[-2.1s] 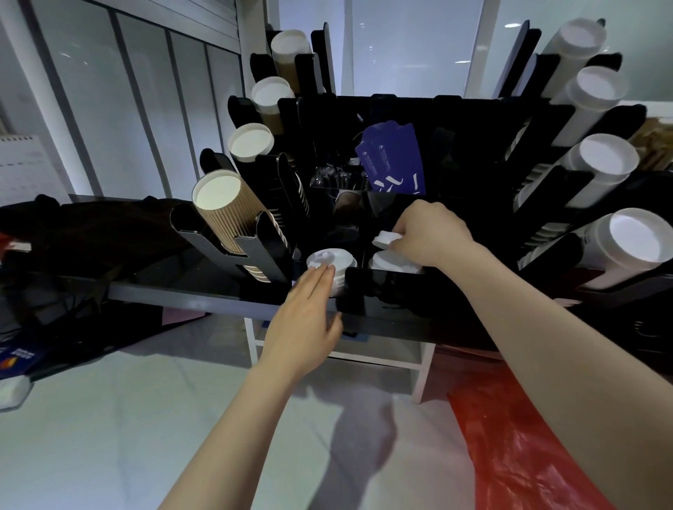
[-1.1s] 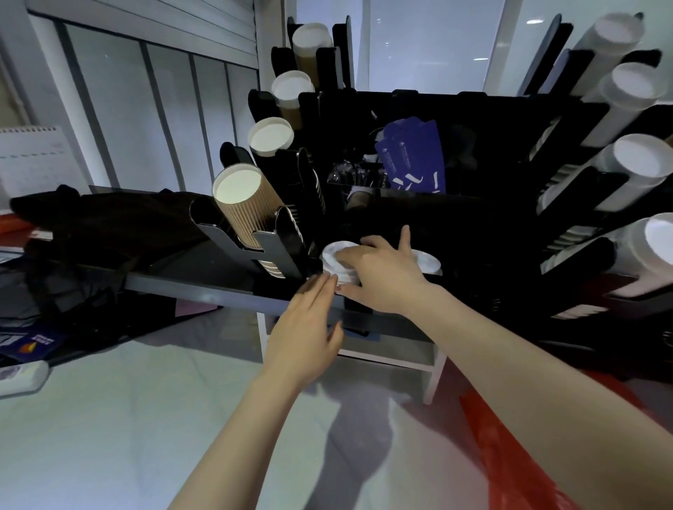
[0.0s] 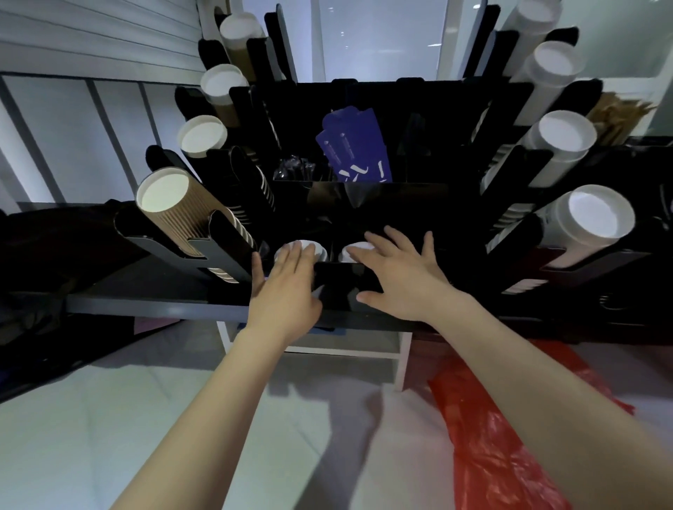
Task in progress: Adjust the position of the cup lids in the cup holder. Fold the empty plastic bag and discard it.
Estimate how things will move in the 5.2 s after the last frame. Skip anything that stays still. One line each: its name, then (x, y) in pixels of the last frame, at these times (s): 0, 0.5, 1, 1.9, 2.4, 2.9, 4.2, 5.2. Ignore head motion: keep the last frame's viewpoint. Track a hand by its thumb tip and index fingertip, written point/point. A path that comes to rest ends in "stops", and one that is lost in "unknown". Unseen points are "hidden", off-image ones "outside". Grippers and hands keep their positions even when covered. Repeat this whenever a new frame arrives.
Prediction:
empty red plastic bag: (505, 436) (505, 436) (505, 436) outside outside outside outside outside
left hand: (313, 289)/(309, 237) (348, 322)/(345, 261) (450, 438)/(448, 369) outside outside outside outside outside
right hand: (355, 289)/(349, 237) (409, 297)/(436, 284) (514, 425)/(504, 385) outside outside outside outside outside

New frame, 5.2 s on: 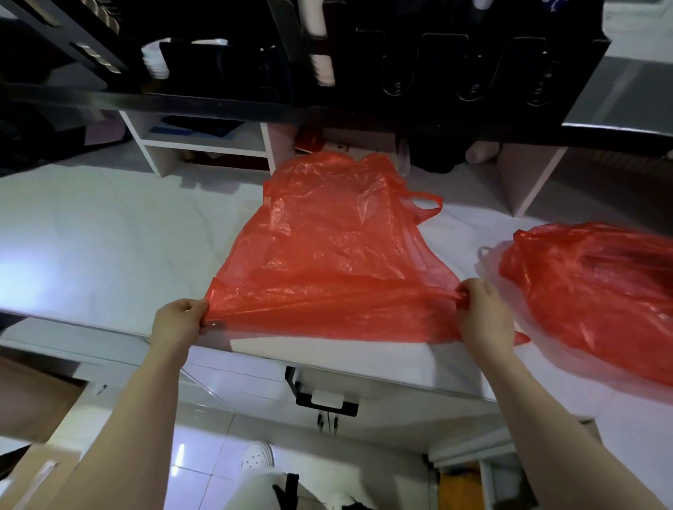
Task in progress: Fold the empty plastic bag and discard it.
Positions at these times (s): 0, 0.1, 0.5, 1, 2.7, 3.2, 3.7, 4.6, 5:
empty red plastic bag: (334, 252) (336, 253) (345, 250) (353, 257) (350, 278) (340, 289) (338, 274) (319, 272) (312, 280)
left hand: (205, 299)/(208, 316) (208, 292)/(205, 302) (275, 296)/(271, 270) (297, 318)/(281, 283) (261, 197)/(265, 211) (246, 188)/(250, 204) (243, 168)/(250, 180) (213, 178)/(219, 191) (211, 187)/(215, 205)
right hand: (460, 305)/(461, 287) (459, 312)/(469, 275) (453, 321)/(443, 308) (457, 346)/(448, 339) (496, 233)/(495, 223) (514, 223)/(511, 220) (468, 190)/(467, 194) (432, 189)/(432, 209) (427, 214)/(426, 216)

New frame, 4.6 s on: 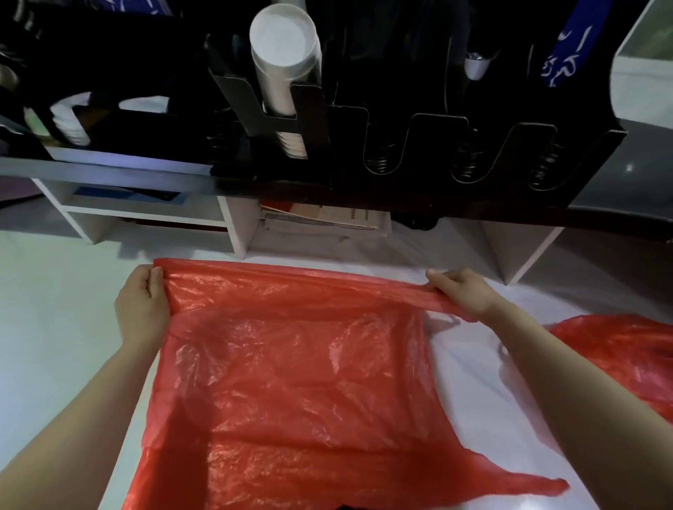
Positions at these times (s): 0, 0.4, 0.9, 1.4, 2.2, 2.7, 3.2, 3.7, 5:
empty red plastic bag: (294, 389) (285, 399) (297, 402) (303, 397) (317, 378) (314, 385) (305, 381) (308, 382) (332, 400)
left hand: (153, 269)/(162, 284) (151, 278)/(158, 299) (167, 274)/(171, 285) (255, 306)/(253, 286) (251, 309)/(237, 275) (264, 317)/(247, 279) (245, 313)/(219, 277) (244, 364)/(229, 323) (223, 442)/(209, 384)
right hand: (424, 273)/(425, 296) (419, 303)/(418, 305) (428, 312)/(425, 304) (351, 331)/(343, 310) (384, 298)/(398, 273) (288, 333)/(299, 299) (344, 326)/(362, 292) (273, 368)/(293, 326) (376, 456)/(389, 400)

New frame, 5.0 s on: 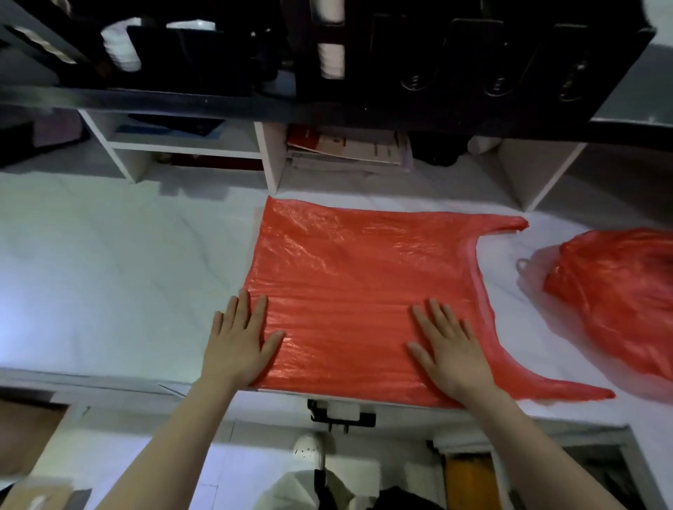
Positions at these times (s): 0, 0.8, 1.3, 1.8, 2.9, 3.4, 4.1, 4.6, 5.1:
empty red plastic bag: (370, 300) (385, 311) (386, 303) (375, 295) (353, 328) (367, 319) (352, 306) (339, 305) (334, 302)
left hand: (281, 329)/(260, 292) (320, 415)/(303, 350) (255, 370)/(264, 369) (237, 342)/(240, 363) (186, 319)/(184, 358) (212, 357)/(219, 367) (204, 313)/(207, 317) (198, 317)/(194, 328) (202, 308)/(193, 317)
right hand: (410, 341)/(419, 301) (447, 419)/(441, 365) (492, 372)/(491, 355) (469, 403)/(475, 387) (490, 311)/(486, 310) (516, 302)/(488, 317) (483, 287)/(463, 301) (447, 312)/(452, 312) (446, 295)/(446, 312)

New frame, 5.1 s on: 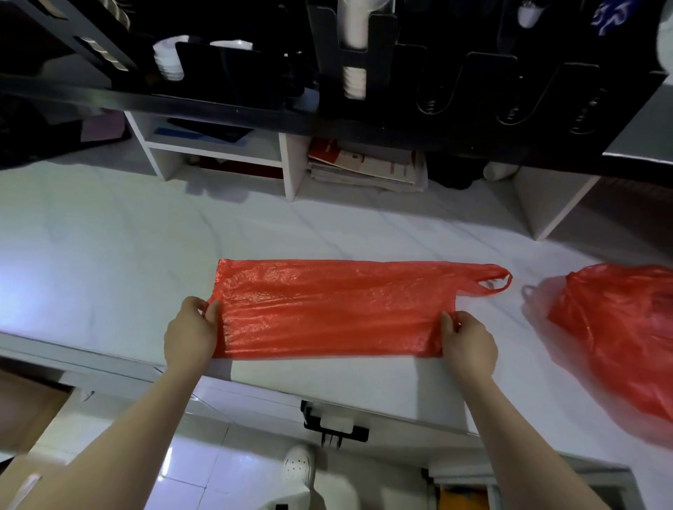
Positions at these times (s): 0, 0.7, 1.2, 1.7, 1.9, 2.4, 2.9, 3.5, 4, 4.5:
empty red plastic bag: (336, 308) (338, 300) (336, 301) (346, 310) (341, 310) (354, 310) (352, 313) (345, 309) (335, 309) (301, 304)
left hand: (211, 301)/(201, 309) (286, 288)/(273, 262) (289, 287)/(277, 258) (288, 287)/(277, 255) (289, 288)/(277, 259) (290, 290)/(276, 259) (290, 289)/(276, 259) (290, 289)/(277, 259) (255, 281)/(261, 268) (217, 286)/(218, 282)
right hand: (448, 313)/(447, 331) (449, 306)/(450, 329) (433, 278)/(466, 262) (439, 301)/(475, 285) (442, 297)/(484, 283) (308, 301)/(312, 266) (447, 279)/(469, 265) (347, 328)/(363, 289) (370, 344)/(405, 319) (323, 350)/(360, 327)

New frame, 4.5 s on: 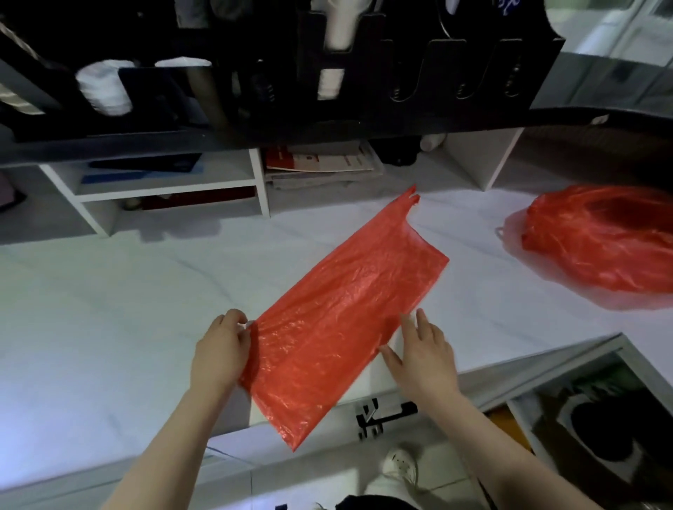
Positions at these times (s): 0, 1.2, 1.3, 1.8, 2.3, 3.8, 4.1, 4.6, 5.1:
empty red plastic bag: (342, 310) (410, 311) (415, 311) (432, 310) (436, 304) (432, 283) stops
left hand: (244, 326)/(242, 321) (372, 431)/(380, 359) (372, 419)/(383, 368) (385, 435)/(396, 385) (385, 385)/(400, 374) (396, 344)/(393, 367) (399, 347)/(394, 351) (452, 372)/(444, 330) (458, 377)/(446, 329)
right hand: (383, 343)/(402, 310) (470, 387)/(441, 344) (464, 388)/(454, 343) (477, 395)/(457, 353) (501, 381)/(497, 367) (497, 319)/(491, 336) (490, 320)/(489, 337) (484, 323)/(486, 333) (471, 366)/(459, 321)

